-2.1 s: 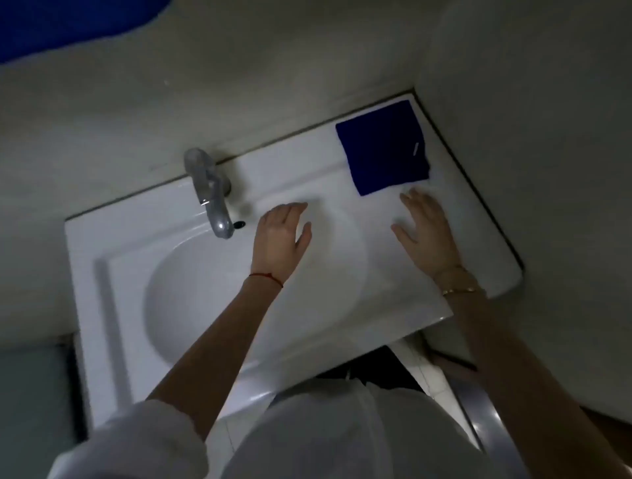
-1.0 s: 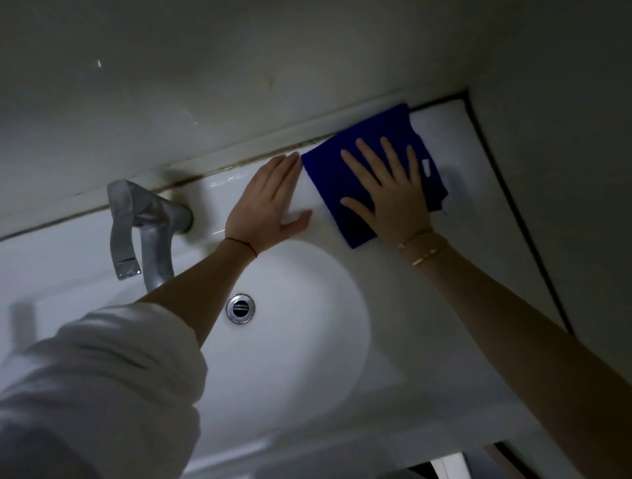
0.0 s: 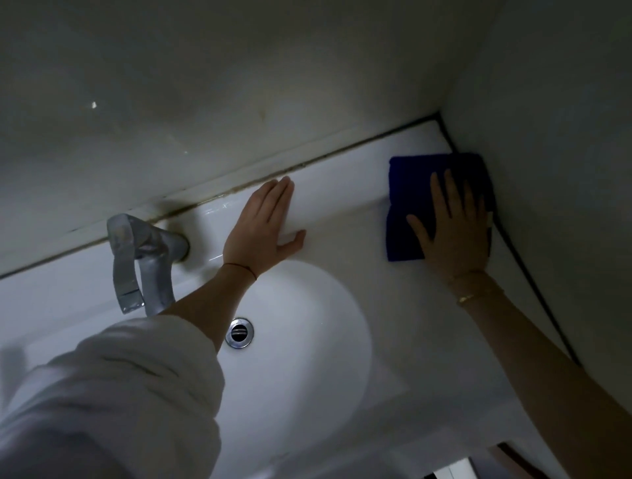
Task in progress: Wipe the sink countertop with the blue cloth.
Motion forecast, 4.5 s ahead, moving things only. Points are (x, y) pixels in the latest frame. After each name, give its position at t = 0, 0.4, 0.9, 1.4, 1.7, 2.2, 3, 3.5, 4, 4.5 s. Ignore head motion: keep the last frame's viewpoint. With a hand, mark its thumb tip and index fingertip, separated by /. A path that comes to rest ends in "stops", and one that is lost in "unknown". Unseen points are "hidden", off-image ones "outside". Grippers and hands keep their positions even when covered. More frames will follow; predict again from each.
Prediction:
blue cloth: (439, 206) (384, 193) (408, 202) (406, 179) (452, 211) (459, 219) (464, 215) (454, 195) (445, 189) (460, 221)
left hand: (300, 223)/(283, 182) (300, 225)/(284, 182) (302, 225)/(285, 182) (300, 225)/(286, 182) (311, 227)/(302, 181) (342, 215)/(349, 173) (343, 215)/(348, 174) (341, 214)/(344, 170) stops
right hand: (411, 216)/(439, 179) (358, 214)/(362, 175) (375, 215)/(393, 176) (375, 187)/(384, 155) (421, 218)/(445, 180) (421, 222)/(446, 182) (432, 212)/(446, 177) (417, 189)/(434, 154) (411, 182)/(426, 149) (424, 221)/(453, 180)

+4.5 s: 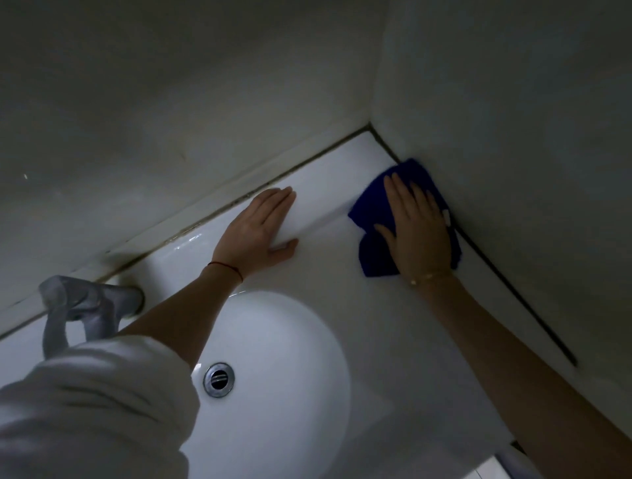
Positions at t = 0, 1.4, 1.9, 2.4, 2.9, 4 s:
blue cloth: (406, 219) (471, 305) (461, 292) (386, 195) (349, 193) (405, 224)
right hand: (377, 226)/(394, 182) (444, 309)/(463, 264) (442, 295)/(449, 250) (382, 188)/(385, 160) (323, 204)/(333, 166) (393, 233)/(397, 190)

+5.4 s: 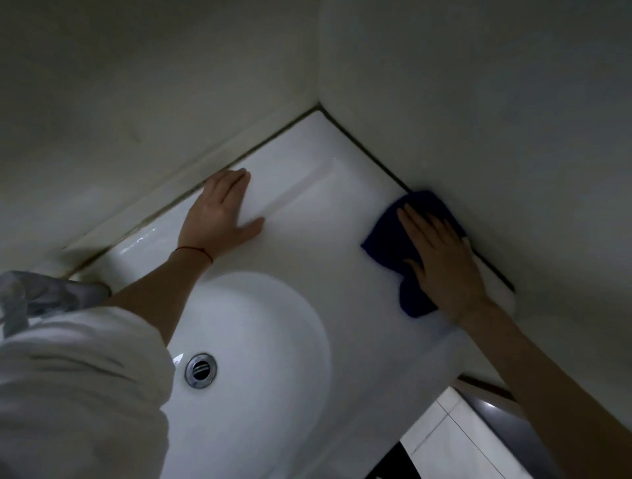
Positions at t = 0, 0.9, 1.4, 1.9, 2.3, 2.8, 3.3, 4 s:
blue cloth: (419, 252) (350, 180) (310, 163) (298, 175) (343, 176) (363, 195) (387, 219) (405, 241)
right hand: (406, 260)/(407, 214) (343, 189)/(338, 149) (296, 163)/(290, 136) (285, 180)/(284, 150) (329, 182)/(335, 146) (356, 205)/(354, 164) (377, 231)/(376, 186) (395, 250)/(397, 205)

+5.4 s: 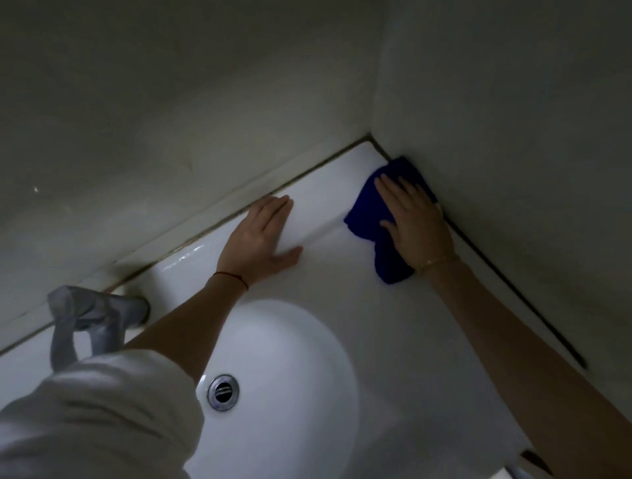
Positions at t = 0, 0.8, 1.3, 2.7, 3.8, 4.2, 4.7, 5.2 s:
blue cloth: (396, 218) (334, 207) (394, 218) (412, 243) (368, 191) (352, 191) (345, 210) (394, 218)
right hand: (384, 221)/(383, 182) (316, 209)/(321, 178) (380, 223)/(388, 182) (404, 251)/(403, 208) (364, 180)/(360, 157) (330, 187)/(349, 158) (330, 214)/(336, 179) (382, 226)/(389, 183)

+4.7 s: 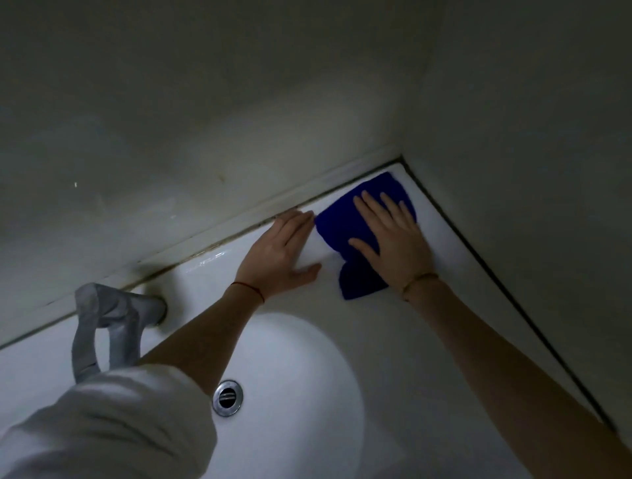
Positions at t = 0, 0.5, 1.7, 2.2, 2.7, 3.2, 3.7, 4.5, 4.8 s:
blue cloth: (368, 233) (418, 246) (458, 311) (495, 367) (463, 321) (411, 239) (380, 220) (402, 226) (425, 258)
right hand: (353, 236)/(363, 200) (405, 252)/(417, 210) (444, 316)/(455, 267) (476, 373)/(494, 320) (448, 327)/(461, 279) (381, 238)/(404, 195) (357, 217)/(376, 184) (383, 229)/(395, 191) (409, 264)/(418, 221)

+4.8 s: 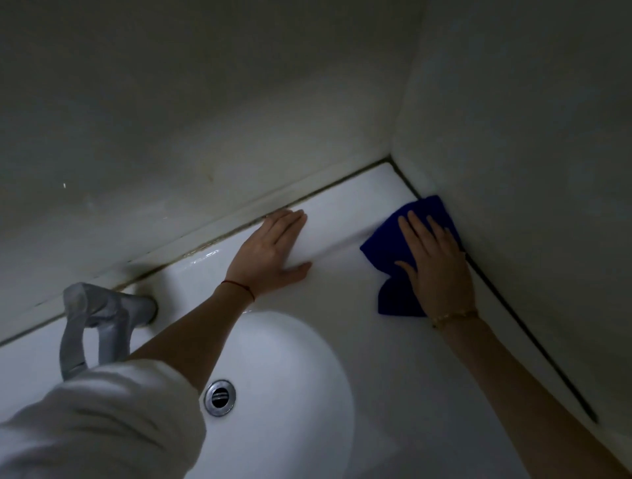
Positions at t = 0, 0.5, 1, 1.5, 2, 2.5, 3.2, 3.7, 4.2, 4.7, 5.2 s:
blue cloth: (414, 256) (428, 275) (425, 271) (499, 380) (468, 340) (387, 215) (381, 210) (373, 213) (354, 236) (369, 215) (336, 239)
left hand: (307, 257)/(297, 215) (307, 258)/(297, 216) (307, 260)/(296, 217) (309, 260)/(297, 217) (308, 259)/(297, 216) (308, 259)/(297, 215) (307, 258)/(296, 215) (307, 260)/(297, 214) (308, 259)/(297, 215) (307, 260)/(297, 215) (261, 285)/(239, 240)
right hand: (398, 262)/(407, 219) (413, 282)/(422, 236) (409, 278)/(417, 233) (474, 378)/(496, 327) (448, 337)/(464, 289) (356, 202)/(377, 173) (356, 202)/(371, 175) (347, 204)/(365, 178) (331, 238)/(334, 205) (347, 210)/(354, 182) (311, 231)/(320, 201)

